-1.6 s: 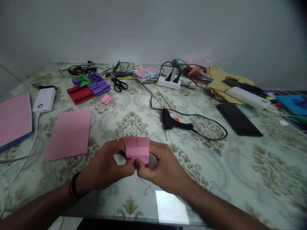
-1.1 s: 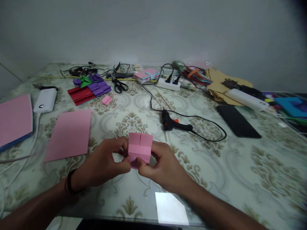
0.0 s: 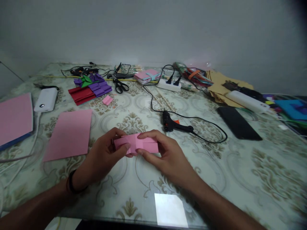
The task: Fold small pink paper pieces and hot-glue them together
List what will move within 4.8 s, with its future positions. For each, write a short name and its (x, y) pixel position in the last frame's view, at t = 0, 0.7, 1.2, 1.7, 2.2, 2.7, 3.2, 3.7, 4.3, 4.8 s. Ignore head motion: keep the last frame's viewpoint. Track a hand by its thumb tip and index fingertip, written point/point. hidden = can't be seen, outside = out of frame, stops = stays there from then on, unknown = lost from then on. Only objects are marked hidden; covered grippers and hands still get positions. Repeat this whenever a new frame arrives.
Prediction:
folded pink paper piece: (136, 144) (136, 143) (135, 142) (134, 143) (134, 139) (134, 139) (133, 147) (133, 145) (140, 157) (128, 156)
left hand: (129, 145)/(127, 141) (126, 145)/(132, 142) (128, 145)/(134, 138) (126, 143)/(133, 135) (124, 143)/(133, 135) (127, 142)/(132, 132) (127, 145)/(132, 132) (124, 143)/(128, 133) (131, 154)/(141, 146) (129, 146)/(133, 145)
right hand: (138, 149)/(138, 139) (141, 149)/(143, 150) (140, 147)/(140, 141) (136, 155)/(135, 143) (142, 151)/(128, 148) (137, 151)/(127, 151) (140, 150)/(133, 138) (141, 152)/(138, 139) (145, 155)/(144, 154) (141, 155)/(137, 149)

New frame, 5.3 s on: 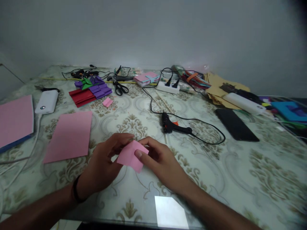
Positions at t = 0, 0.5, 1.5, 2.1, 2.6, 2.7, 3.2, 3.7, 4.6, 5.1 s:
folded pink paper piece: (132, 156) (134, 156) (134, 154) (133, 154) (133, 157) (133, 158) (130, 160) (126, 160) (130, 168) (129, 167)
left hand: (127, 153)/(134, 139) (126, 156)/(134, 145) (130, 144)/(128, 151) (129, 143)/(124, 151) (133, 149)/(134, 150) (133, 149)/(135, 150) (131, 150)/(133, 154) (132, 147)/(132, 153) (132, 154)/(133, 161) (131, 151)/(132, 157)
right hand: (134, 151)/(134, 152) (134, 149)/(140, 151) (138, 146)/(140, 150) (141, 144)/(140, 147) (138, 149)/(140, 153) (138, 151)/(138, 153) (136, 153)/(139, 158) (137, 151)/(140, 157) (140, 161)/(142, 161) (133, 158)/(137, 158)

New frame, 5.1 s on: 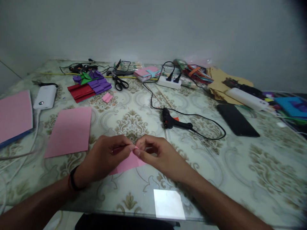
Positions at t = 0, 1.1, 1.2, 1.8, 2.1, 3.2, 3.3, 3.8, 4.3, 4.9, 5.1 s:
folded pink paper piece: (129, 162) (137, 162) (139, 160) (136, 151) (129, 150) (131, 136) (131, 137) (135, 144) (131, 159) stops
left hand: (131, 146)/(132, 152) (132, 149)/(130, 157) (132, 150)/(129, 158) (133, 141)/(131, 142) (130, 141)/(127, 149) (129, 136)/(124, 140) (129, 137)/(123, 143) (130, 143)/(137, 143) (120, 165)/(132, 159) (111, 172)/(125, 169) (109, 176)/(127, 171)
right hand: (133, 152)/(137, 153) (136, 149)/(137, 153) (137, 146)/(138, 150) (139, 138)/(141, 142) (133, 146)/(137, 146) (139, 139)/(144, 145) (138, 140)/(142, 143) (142, 143)/(138, 145) (139, 168)/(137, 163) (139, 166)/(136, 163) (141, 169)/(133, 164)

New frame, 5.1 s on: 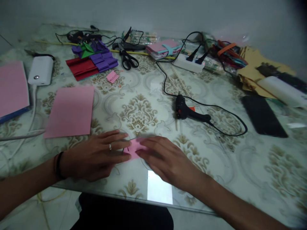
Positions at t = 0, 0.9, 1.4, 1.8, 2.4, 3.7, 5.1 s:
folded pink paper piece: (134, 148) (139, 148) (135, 149) (137, 147) (146, 149) (139, 147) (143, 159)
left hand: (111, 162)/(130, 159) (115, 165)/(134, 159) (126, 154)/(138, 139) (130, 148)/(139, 142) (137, 140)/(137, 144) (136, 139)/(138, 143) (136, 140)/(137, 149)
right hand: (145, 159)/(137, 152) (145, 170)/(135, 156) (145, 159)/(142, 148) (145, 146)/(139, 140) (146, 137)/(148, 143) (146, 144)/(147, 146) (144, 142)/(144, 147)

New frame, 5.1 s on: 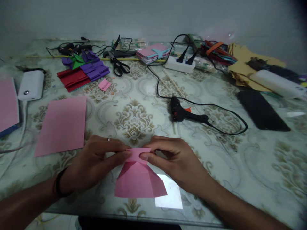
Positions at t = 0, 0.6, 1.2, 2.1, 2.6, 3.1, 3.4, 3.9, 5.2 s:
folded pink paper piece: (139, 174) (138, 171) (140, 174) (141, 183) (140, 145) (131, 154) (130, 152) (136, 147) (133, 146)
left hand: (130, 152)/(132, 161) (133, 151)/(135, 157) (131, 154)/(136, 157) (134, 165)/(120, 174) (131, 147)/(131, 157) (138, 154)/(137, 166) (139, 152)/(140, 157) unknown
right hand: (139, 153)/(140, 159) (136, 154)/(143, 163) (137, 156)/(138, 162) (142, 148)/(150, 170) (132, 155)/(139, 167) (135, 153)/(147, 160) (135, 151)/(142, 160) (137, 150)/(141, 153) (135, 143)/(142, 147)

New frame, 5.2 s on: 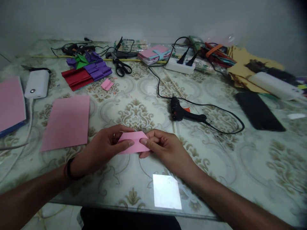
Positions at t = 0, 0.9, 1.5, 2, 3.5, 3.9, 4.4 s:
folded pink paper piece: (134, 142) (133, 155) (134, 158) (135, 148) (142, 160) (146, 162) (142, 155)
left hand: (134, 142)/(134, 132) (135, 147)/(130, 154) (133, 145)/(125, 159) (134, 146)/(132, 150) (132, 143)/(133, 147) (136, 147)/(132, 152) (136, 143)/(137, 143)
right hand: (137, 139)/(143, 144) (136, 147)/(141, 154) (136, 148)/(140, 158) (141, 139)/(141, 145) (150, 144)/(146, 149) (150, 142)/(144, 145) (139, 145)/(140, 141)

